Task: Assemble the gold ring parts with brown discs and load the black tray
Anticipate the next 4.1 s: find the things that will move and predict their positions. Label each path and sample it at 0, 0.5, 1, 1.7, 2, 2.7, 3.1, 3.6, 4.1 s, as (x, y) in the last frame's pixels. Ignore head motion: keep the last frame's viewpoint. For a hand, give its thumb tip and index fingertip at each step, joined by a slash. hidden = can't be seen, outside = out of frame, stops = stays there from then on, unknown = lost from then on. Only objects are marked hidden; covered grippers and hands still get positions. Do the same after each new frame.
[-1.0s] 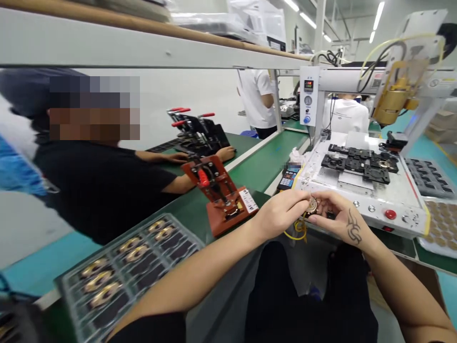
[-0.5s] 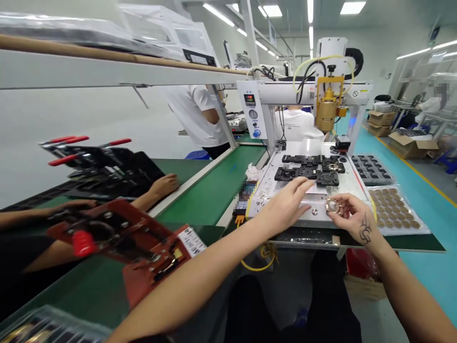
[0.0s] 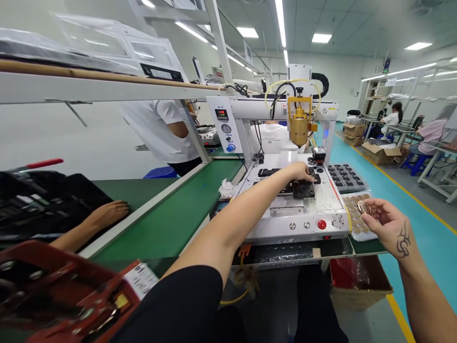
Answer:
gold ring part: (363, 207) (333, 184) (306, 179) (297, 175) stops
gold ring part: (307, 170) (309, 162) (262, 180) (256, 232) (287, 270) (285, 277) (284, 278) (285, 260) (282, 268)
clear plastic film strip: (287, 254) (287, 254) (287, 254) (287, 254) (287, 254) (281, 254) (285, 256) (292, 263) (291, 254)
left hand: (315, 182)/(308, 179) (312, 172)/(307, 172) (271, 188)/(269, 180) (264, 241)/(265, 226) (290, 282)/(293, 271) (289, 284)/(293, 269) (288, 289)/(292, 277) (290, 270)/(291, 260) (287, 275)/(288, 265)
right hand: (357, 213)/(361, 203) (329, 187)/(334, 184) (307, 180)/(310, 180) (328, 188)/(328, 187) (339, 225)/(347, 227) (297, 259)/(295, 253) (300, 265)/(293, 261) (306, 283)/(301, 282) (305, 258)/(304, 258)

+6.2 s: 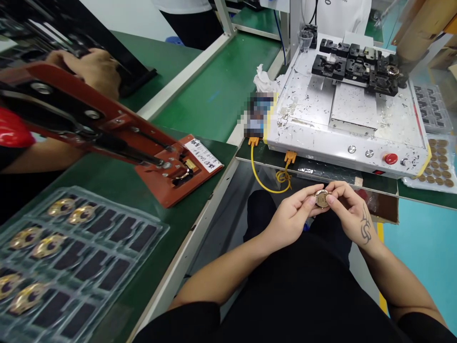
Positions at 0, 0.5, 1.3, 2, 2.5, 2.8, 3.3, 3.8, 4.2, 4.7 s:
gold ring part: (322, 198) (323, 194) (310, 192) (293, 194) (282, 180) (257, 172) (211, 161) (178, 156) (172, 169) (173, 174)
gold ring part with brown disc: (182, 176) (182, 176) (182, 176) (182, 176) (182, 176) (182, 176) (182, 176) (147, 176) outside outside
brown disc: (322, 199) (324, 195) (307, 199) (277, 215) (218, 251) hidden (77, 214) (85, 181) (65, 196) (37, 217)
red-handled toggle press lever: (13, 129) (13, 129) (13, 129) (13, 129) (47, 133) hidden outside outside outside outside
left hand: (319, 198)/(326, 187) (322, 204)/(326, 188) (314, 199)/(314, 193) (301, 196)/(300, 191) (103, 120)/(79, 161) unknown
right hand: (328, 196)/(330, 203) (326, 197)/(331, 201) (314, 193)/(313, 193) (298, 202)/(289, 185) (285, 191)/(281, 170) (260, 183)/(256, 161) (216, 170)/(214, 156) (187, 168)/(190, 160) (179, 174)/(178, 167) unknown

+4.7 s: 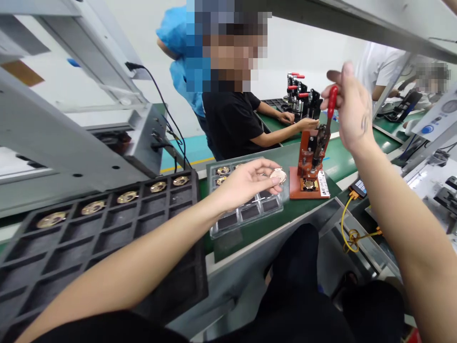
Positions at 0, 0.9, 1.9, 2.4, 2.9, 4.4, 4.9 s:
gold ring part with brown disc: (278, 176) (334, 206) (151, 160) (182, 193) hidden hidden hidden
gold ring part: (225, 192) (225, 192) (225, 192) (225, 192) (226, 191) outside outside
red-handled toggle press lever: (323, 122) (327, 151) stops
left hand: (286, 179)/(281, 170) (343, 217)/(338, 199) (157, 168)/(155, 167) (187, 197)/(184, 200) (232, 196)/(221, 195) outside outside

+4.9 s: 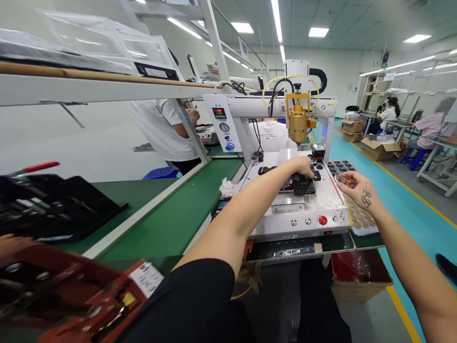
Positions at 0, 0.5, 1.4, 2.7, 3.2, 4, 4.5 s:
gold ring part: (313, 168) (283, 170) (293, 261) (280, 276) (279, 274) (275, 274) (274, 275)
gold ring part: (340, 179) (309, 175) (306, 163) stops
clear plastic film strip: (291, 251) (291, 251) (291, 251) hidden (276, 267) (258, 252) (262, 255)
left hand: (314, 178)/(310, 174) (287, 177)/(286, 170) (294, 274)/(296, 262) (283, 292)/(286, 276) (280, 288)/(284, 275) (277, 283)/(280, 269) (272, 288)/(277, 277)
right hand: (336, 183)/(340, 177) (307, 177)/(309, 175) (342, 215)/(350, 216) (297, 262)/(284, 259) (319, 230)/(318, 227) (284, 258)/(282, 253) (288, 273)/(281, 277)

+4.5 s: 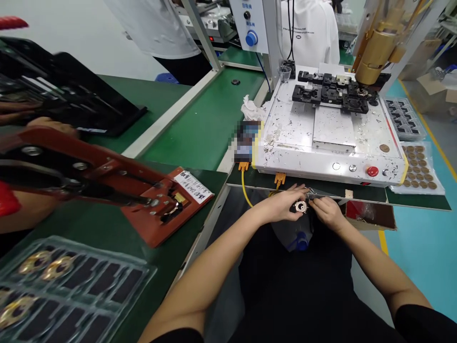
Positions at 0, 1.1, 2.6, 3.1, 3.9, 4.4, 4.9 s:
gold ring part: (301, 206) (301, 205) (305, 233) (302, 226) (305, 216) (299, 220) (303, 223)
brown disc: hidden hidden hidden hidden (325, 213) (319, 218) (304, 224)
clear plastic film strip: (311, 194) (337, 209) hidden hidden hidden hidden hidden
left hand: (299, 215)/(304, 208) (302, 214)/(303, 203) (304, 242)/(307, 233) (306, 234)/(304, 222) (302, 214)/(306, 206) (294, 221)/(303, 207) (298, 224)/(306, 209)
right hand: (312, 207)/(305, 208) (305, 197)/(301, 194) (396, 202)/(399, 200) (355, 197)/(356, 195) (328, 209)/(328, 211) (322, 214)/(324, 221) (308, 220)/(313, 226)

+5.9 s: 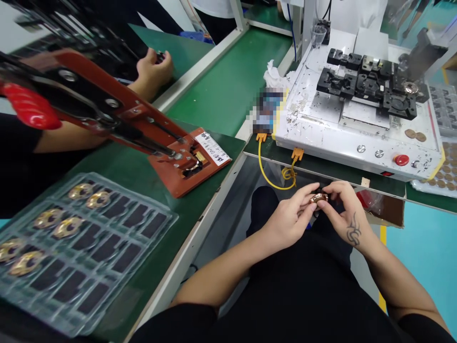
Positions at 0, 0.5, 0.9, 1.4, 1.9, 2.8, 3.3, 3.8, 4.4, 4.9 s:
gold ring part: (319, 197) (317, 192) (314, 194) (264, 217) hidden (135, 158) (121, 176) (89, 192) hidden hidden
gold ring part: (191, 169) (191, 169) (191, 169) (191, 169) (191, 169) (178, 157) (36, 212) (18, 216) (107, 212) (153, 212)
brown disc: hidden hidden hidden hidden hidden hidden (20, 214) outside (94, 217) (144, 216)
brown disc: (319, 197) (317, 191) (314, 192) (277, 202) (193, 193) (149, 155) (122, 170) (86, 190) hidden hidden
red-handled toggle press lever: (31, 107) (31, 107) (31, 107) (31, 107) hidden outside outside hidden (22, 96) (22, 96)
left hand: (317, 206)/(321, 185) (319, 197)/(317, 192) (315, 199)/(315, 192) (281, 187)/(275, 171) unknown
right hand: (321, 200)/(322, 195) (320, 192)/(321, 189) (316, 193)/(318, 194) (297, 192)/(286, 175) (263, 170)/(256, 149) (201, 158)/(201, 149) (189, 167)/(188, 157) unknown

